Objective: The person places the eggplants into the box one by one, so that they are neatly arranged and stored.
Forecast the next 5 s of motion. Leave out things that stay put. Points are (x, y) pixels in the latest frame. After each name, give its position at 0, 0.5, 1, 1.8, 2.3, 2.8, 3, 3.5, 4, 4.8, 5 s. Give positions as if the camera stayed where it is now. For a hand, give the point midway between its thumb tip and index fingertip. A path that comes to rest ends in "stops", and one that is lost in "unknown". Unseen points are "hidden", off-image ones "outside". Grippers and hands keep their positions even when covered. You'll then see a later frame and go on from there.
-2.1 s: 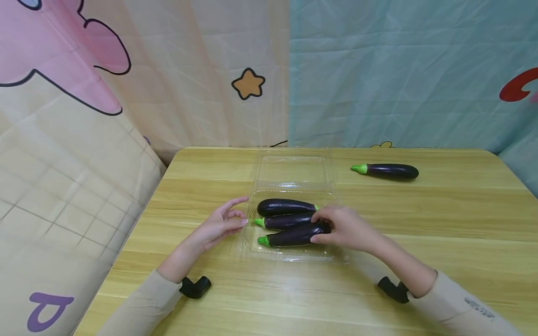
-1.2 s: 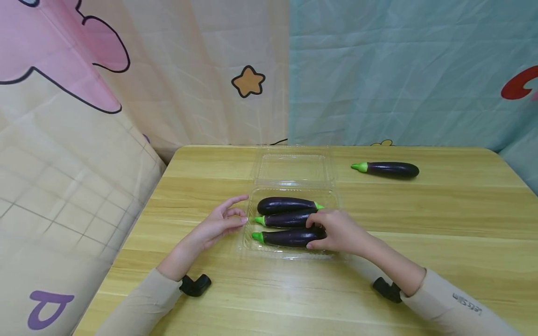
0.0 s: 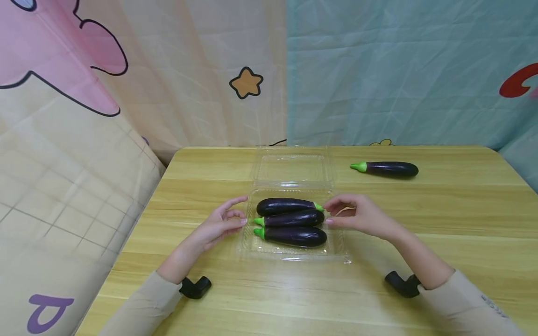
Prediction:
right hand: (325, 218) (353, 199) (372, 192) (407, 173) (414, 171) (415, 167) (416, 166) (411, 163) (403, 161) (398, 167) (397, 168)

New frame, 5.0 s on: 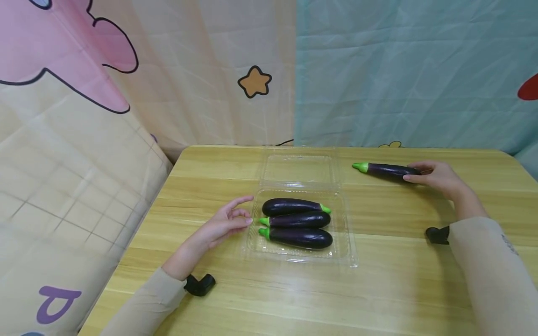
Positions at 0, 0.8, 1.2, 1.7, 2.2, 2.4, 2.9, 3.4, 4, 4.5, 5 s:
purple eggplant with green stem: (388, 172) (386, 171) (385, 175) (383, 175) (375, 179) (372, 181) (361, 187) (339, 194) (319, 200) (307, 205) (300, 207)
right hand: (406, 171) (404, 172) (405, 175) (404, 175) (396, 177) (394, 180) (383, 184) (360, 191) (338, 197) (325, 201) (315, 203)

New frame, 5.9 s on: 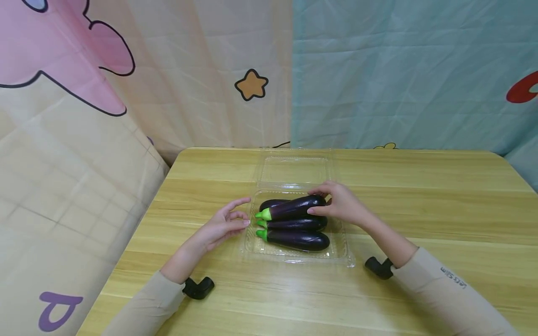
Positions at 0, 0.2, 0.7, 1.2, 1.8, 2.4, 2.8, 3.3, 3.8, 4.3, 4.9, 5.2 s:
right hand: (307, 203) (307, 203) (311, 199) (322, 187) (340, 181) (342, 184) (342, 185) (341, 185) (341, 183) (342, 183) (341, 188) (341, 190)

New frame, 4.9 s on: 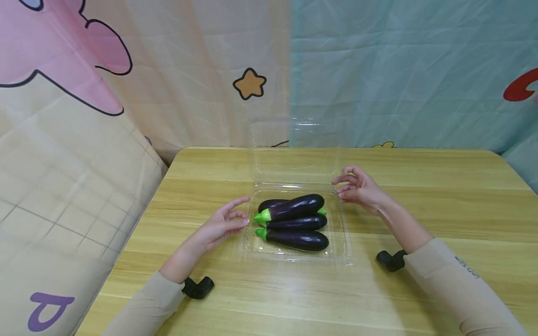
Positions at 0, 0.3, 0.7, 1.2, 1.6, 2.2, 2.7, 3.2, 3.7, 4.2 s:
clear plastic box with hinged lid: (296, 203) (296, 209) (296, 216) (296, 220) stops
right hand: (340, 186) (339, 189) (339, 191) (344, 196) (343, 200) (342, 196) (342, 194) (344, 189) (350, 217) (345, 227)

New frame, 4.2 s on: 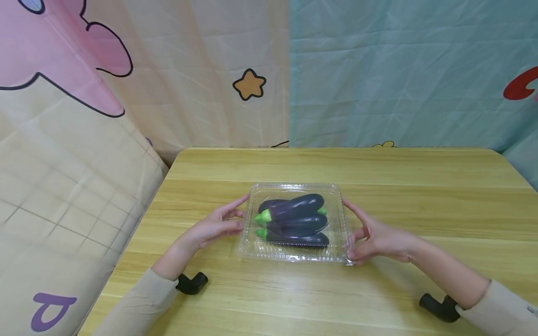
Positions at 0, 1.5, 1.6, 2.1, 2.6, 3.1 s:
left hand: (243, 211) (243, 228) stops

